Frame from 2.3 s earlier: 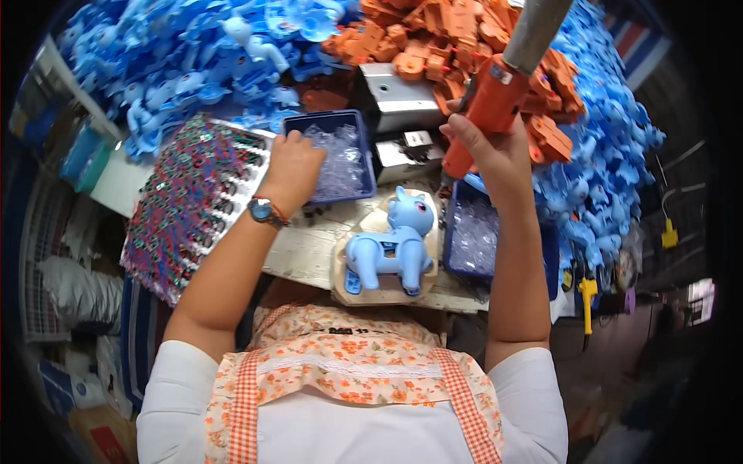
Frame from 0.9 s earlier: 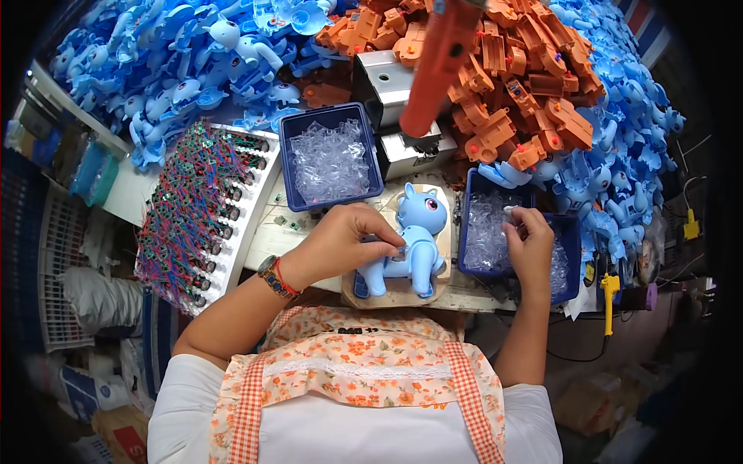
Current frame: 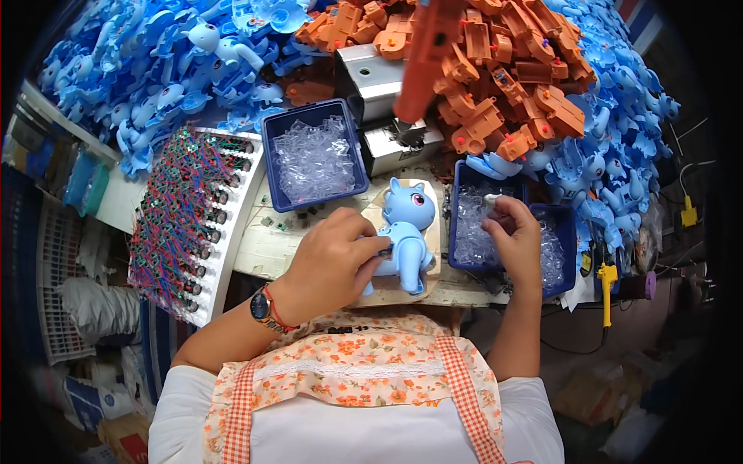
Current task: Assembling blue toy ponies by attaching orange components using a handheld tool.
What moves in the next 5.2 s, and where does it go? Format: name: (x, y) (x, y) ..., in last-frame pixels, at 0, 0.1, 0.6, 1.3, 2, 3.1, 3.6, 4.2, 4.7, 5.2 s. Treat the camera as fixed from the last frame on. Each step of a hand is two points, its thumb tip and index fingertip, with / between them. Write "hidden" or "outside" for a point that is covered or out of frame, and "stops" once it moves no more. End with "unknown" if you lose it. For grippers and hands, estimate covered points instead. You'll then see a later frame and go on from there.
assembled blue toy pony: (399, 241) (399, 241) (399, 241) (406, 241) (372, 214) (372, 219) (373, 262) (242, 316) (201, 349) hidden
blue pony half shell: hidden hidden hidden hidden hidden hidden hidden hidden (246, 39) outside
left hand: (374, 260)/(386, 244) (373, 259)/(385, 243) (373, 259)/(386, 244) (382, 285)/(388, 252) (339, 232)/(345, 208) (359, 281)/(347, 224) (348, 294)/(334, 217) (237, 351)/(222, 297) (213, 360)/(199, 359) (139, 325)/(129, 319)
right hand: (487, 224)/(493, 202) (485, 224)/(490, 202) (482, 227)/(484, 209) (486, 217)/(495, 207) (483, 218)/(491, 202) (372, 272)/(402, 213) (399, 299)/(435, 194) (372, 304)/(359, 253) (259, 61)/(258, 46) (263, 7)/(264, 1)

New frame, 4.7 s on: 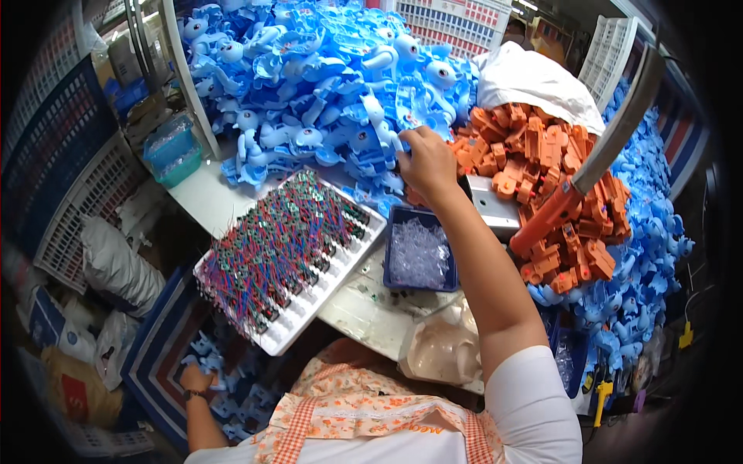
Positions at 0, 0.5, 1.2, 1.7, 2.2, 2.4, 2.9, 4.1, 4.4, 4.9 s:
blue pony half shell: (409, 135) (417, 77) (467, 337) stops
orange gearbox housing: hidden hidden hidden (604, 182) (579, 254) (497, 316) (452, 351) (423, 308) (417, 304) (408, 315)
left hand: (212, 376)/(197, 368) (166, 311)/(157, 300) (424, 379)/(442, 357) (410, 363)/(429, 345) (467, 351)/(484, 318) (491, 332)/(497, 312) (455, 356)/(455, 351) (426, 320)/(431, 304) (406, 301)/(423, 299) (395, 311)/(421, 308)
right hand: (402, 154)/(405, 141) (423, 110)/(425, 106) (499, 341)/(498, 334) (599, 184)/(612, 175) (582, 272)/(598, 243) (497, 341)/(520, 310) (479, 359)/(482, 348) (548, 338)/(551, 326) (528, 393)/(531, 391) (521, 388)/(529, 381)

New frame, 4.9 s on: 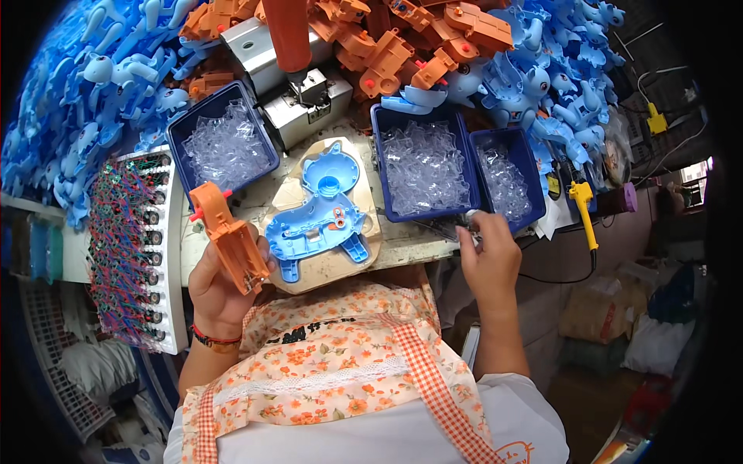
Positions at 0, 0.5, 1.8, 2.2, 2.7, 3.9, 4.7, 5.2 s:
orange gearbox housing: (230, 237) (236, 232) (225, 231) (221, 235) (281, 234) (349, 243) stops
left hand: (208, 245)/(243, 217) (209, 236)/(245, 215) (201, 236)/(230, 219) (199, 234)/(228, 220) (250, 233)/(291, 222) (334, 234)/(366, 230) (338, 236)/(371, 233) (338, 239)/(370, 232)
right hand: (463, 230)/(469, 219) (454, 209)/(454, 197) (455, 228)/(456, 222) (444, 228)/(450, 220) (450, 223)/(455, 205) (368, 225)/(366, 208) (371, 224)/(366, 209) (375, 225)/(374, 208)

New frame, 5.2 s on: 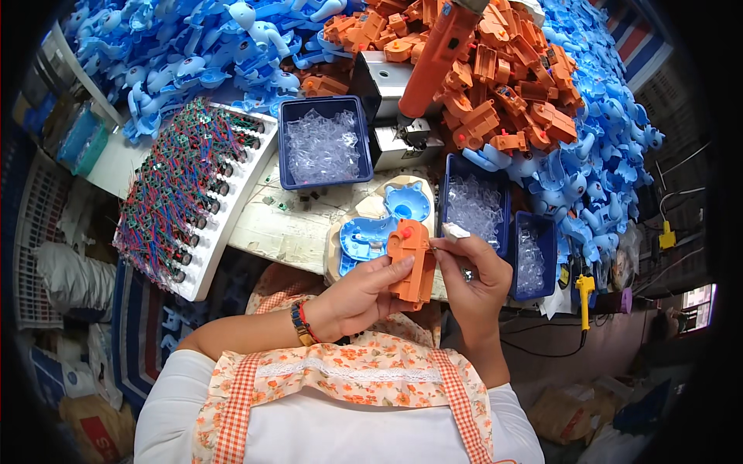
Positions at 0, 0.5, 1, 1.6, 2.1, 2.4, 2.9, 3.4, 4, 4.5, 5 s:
orange gearbox housing: (412, 262) (412, 269) (426, 286) (403, 261) (301, 226) (305, 250) (403, 229) (393, 237) stops
narrow blue bin of clear plastic parts: (533, 255) (533, 255) (533, 255) (533, 255) (533, 255) (533, 255) (533, 255) (534, 251) (526, 240) (527, 231) (530, 221)
left hand: (404, 255)/(424, 260) (404, 258)/(423, 265) (423, 283)/(435, 279) (400, 285)/(413, 255) (323, 252)/(318, 225) (323, 264)/(318, 235) (394, 244)/(399, 212) (368, 279)/(372, 211) (374, 246)/(377, 191) (435, 254)/(466, 188) (432, 247)/(470, 180)
right hand: (440, 252)/(447, 237) (432, 260)/(439, 245) (441, 287)/(447, 275) (427, 286)/(437, 261) (330, 261)/(326, 212) (327, 269)/(331, 230) (473, 289)/(482, 280) (507, 293)/(519, 288) (489, 271)/(510, 261) (489, 251)/(506, 247) (493, 237)/(505, 234)

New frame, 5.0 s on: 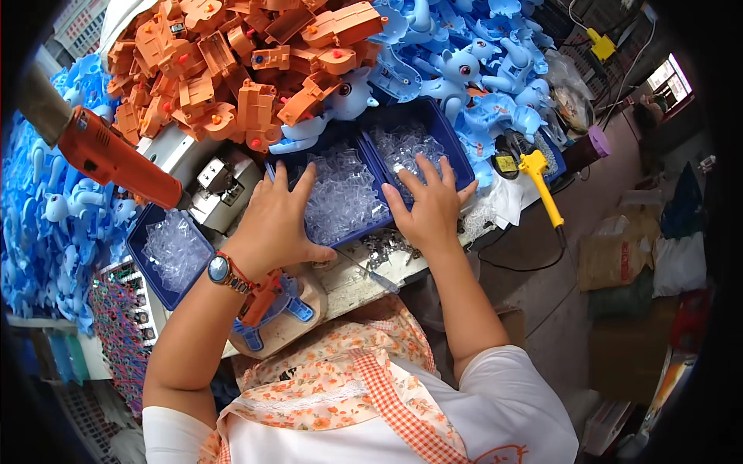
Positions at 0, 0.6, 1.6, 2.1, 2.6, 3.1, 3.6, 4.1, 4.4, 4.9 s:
blue pony half shell: (492, 118) (492, 118) outside hidden hidden hidden hidden hidden hidden hidden
left hand: (323, 256)/(310, 163) (327, 249)/(318, 164) (250, 329)/(236, 292) (235, 330)/(216, 294) (202, 179)/(155, 139) (202, 166)/(161, 137) (202, 175)/(164, 141) (183, 222)/(139, 176) (283, 358)/(238, 296) (291, 355)/(230, 299)
right hand: (387, 190)/(402, 175) (406, 177)/(425, 152) outside (409, 12)/(413, 1) (282, 194)/(274, 180) (276, 169)/(266, 163) (283, 172)/(271, 164) (316, 220)/(306, 210) (445, 217)/(444, 204) (545, 171)/(564, 168)

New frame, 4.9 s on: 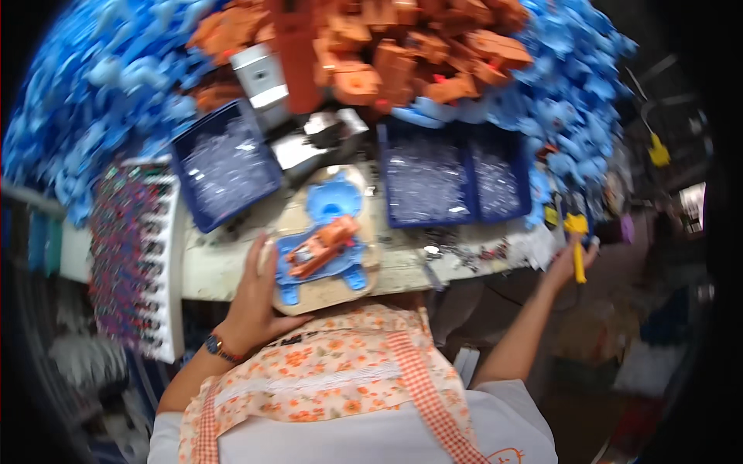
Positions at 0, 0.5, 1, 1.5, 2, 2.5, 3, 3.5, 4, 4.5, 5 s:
yellow soldering gun: (576, 230) (603, 255) (601, 240) (601, 236) (594, 234) (590, 225) (558, 213) (210, 278) (132, 301) (259, 261) (383, 280)
small circuit board with wires: hidden hidden hidden hidden hidden (137, 287) (146, 260) (223, 276) (219, 287) (229, 262) (261, 267)
left hand: (307, 320)/(275, 242) (323, 321)/(287, 239) (123, 237)/(121, 229) (135, 243)/(128, 235) (133, 269)/(117, 236) (133, 285)/(135, 276) (130, 279)/(129, 253) (228, 288)/(219, 263) (238, 298)/(233, 278) (235, 264)/(237, 257) (280, 264)/(278, 261)
right hand: (577, 233)/(591, 237) (613, 253)/(615, 250) (626, 254)/(610, 236) (623, 243)/(607, 237) (617, 235)/(604, 237) (605, 235)/(593, 218) (578, 252)/(556, 222) (272, 280)/(250, 253) (229, 289)/(193, 275) (316, 299)/(304, 240) (433, 327)/(408, 249)

